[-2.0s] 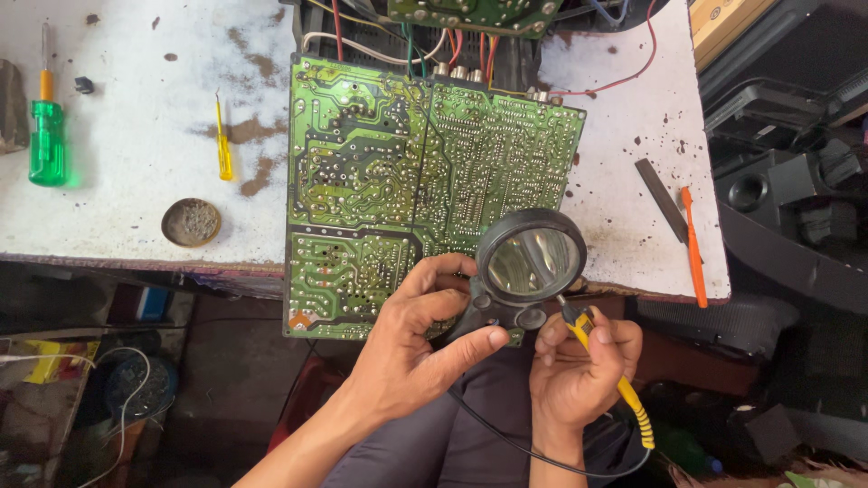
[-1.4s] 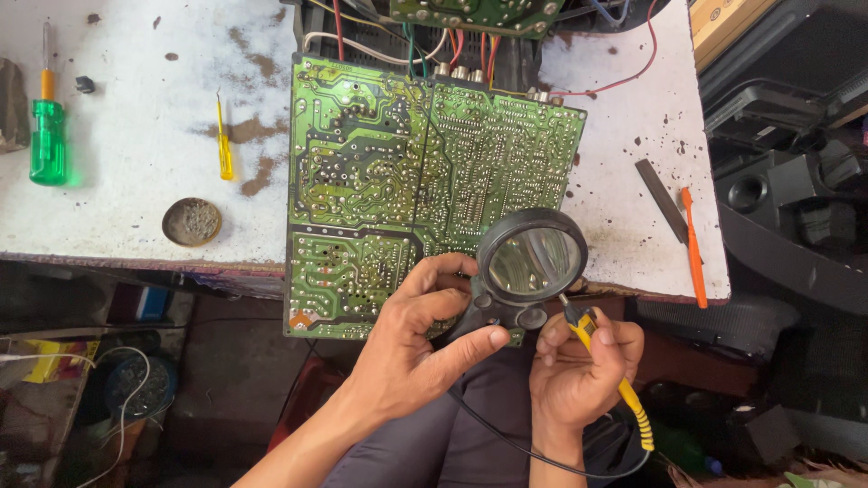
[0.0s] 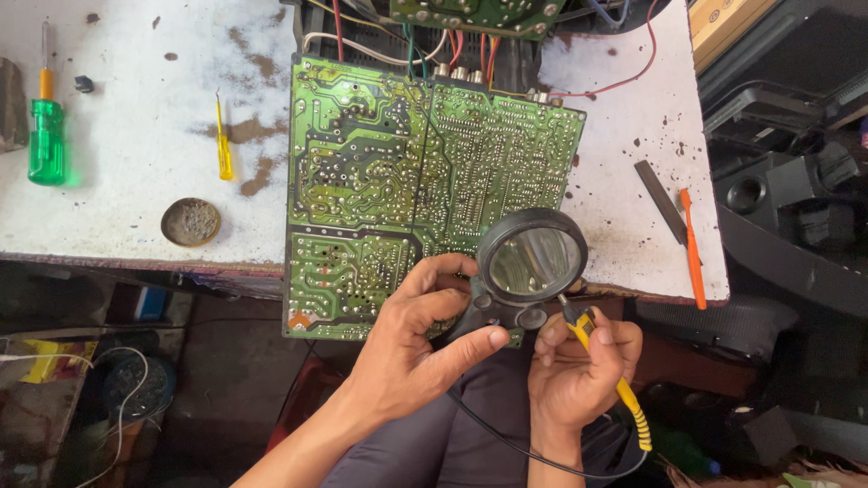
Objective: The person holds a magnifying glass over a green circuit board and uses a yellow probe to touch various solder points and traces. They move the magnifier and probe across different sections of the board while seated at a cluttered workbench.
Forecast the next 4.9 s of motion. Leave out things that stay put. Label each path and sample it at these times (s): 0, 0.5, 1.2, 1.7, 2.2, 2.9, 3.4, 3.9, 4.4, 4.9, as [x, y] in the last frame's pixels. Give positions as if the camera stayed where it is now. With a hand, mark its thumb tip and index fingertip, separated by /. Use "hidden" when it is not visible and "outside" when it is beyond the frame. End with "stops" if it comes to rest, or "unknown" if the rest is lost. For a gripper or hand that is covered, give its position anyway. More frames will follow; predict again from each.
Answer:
left hand: [501, 344]/[480, 323] [500, 341]/[480, 320] [501, 338]/[479, 318] [501, 341]/[477, 320] [501, 341]/[480, 320] [501, 337]/[478, 315] [503, 333]/[489, 302] stops

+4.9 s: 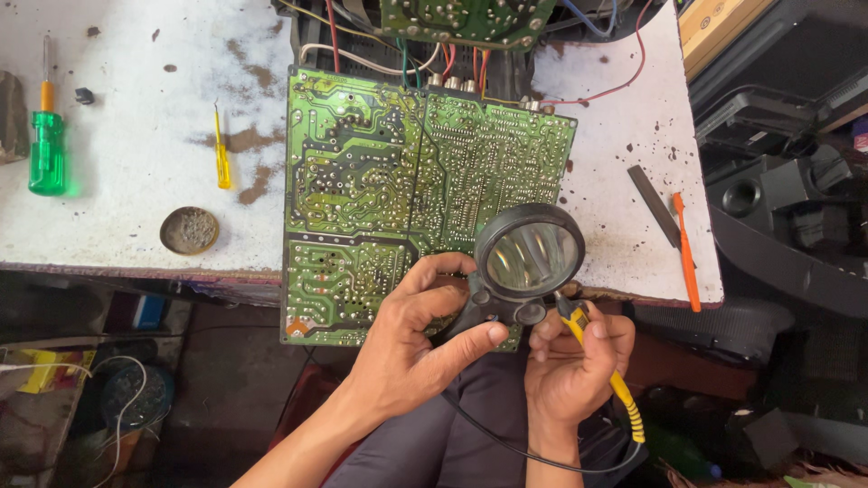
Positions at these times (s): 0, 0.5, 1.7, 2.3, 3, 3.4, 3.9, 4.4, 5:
right hand: [601, 322]/[592, 321] [602, 322]/[591, 320] [600, 316]/[589, 315] [603, 317]/[590, 314] [602, 316]/[584, 311] [602, 317]/[585, 311] [601, 315]/[583, 309] [607, 309]/[592, 301] [602, 309]/[592, 305]

